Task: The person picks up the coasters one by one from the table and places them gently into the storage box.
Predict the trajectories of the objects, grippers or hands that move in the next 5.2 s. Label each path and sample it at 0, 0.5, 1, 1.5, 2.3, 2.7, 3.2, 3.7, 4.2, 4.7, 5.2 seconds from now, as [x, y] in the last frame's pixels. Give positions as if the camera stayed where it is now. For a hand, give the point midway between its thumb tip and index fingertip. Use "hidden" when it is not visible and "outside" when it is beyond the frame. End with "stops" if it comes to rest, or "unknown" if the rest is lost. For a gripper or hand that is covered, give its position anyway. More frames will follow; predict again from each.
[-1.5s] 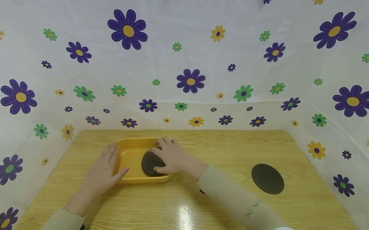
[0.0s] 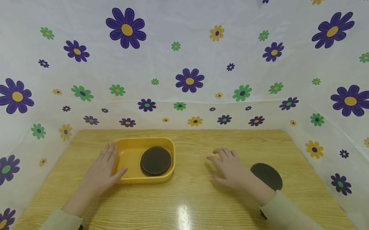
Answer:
round black coaster: [266, 178] [266, 178] [266, 178] [266, 178] [266, 176] [266, 175] [256, 167] [236, 155] [215, 148] [197, 142] [177, 142]
right hand: [210, 164] [224, 168] [237, 170] [246, 173] [250, 173] [251, 172] [245, 164] [227, 154] [206, 149] [189, 144] [170, 144]

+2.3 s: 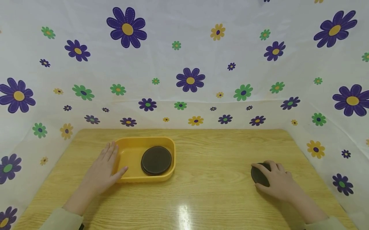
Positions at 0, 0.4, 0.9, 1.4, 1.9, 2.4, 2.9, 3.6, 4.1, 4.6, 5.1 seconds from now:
round black coaster: [267, 176] [267, 175] [257, 167] [237, 155] [216, 148] [197, 142] [178, 142] [156, 151] [155, 158] stops
right hand: [251, 172] [251, 172] [246, 164] [227, 153] [207, 149] [189, 143] [171, 144] [150, 153] [148, 158] stops

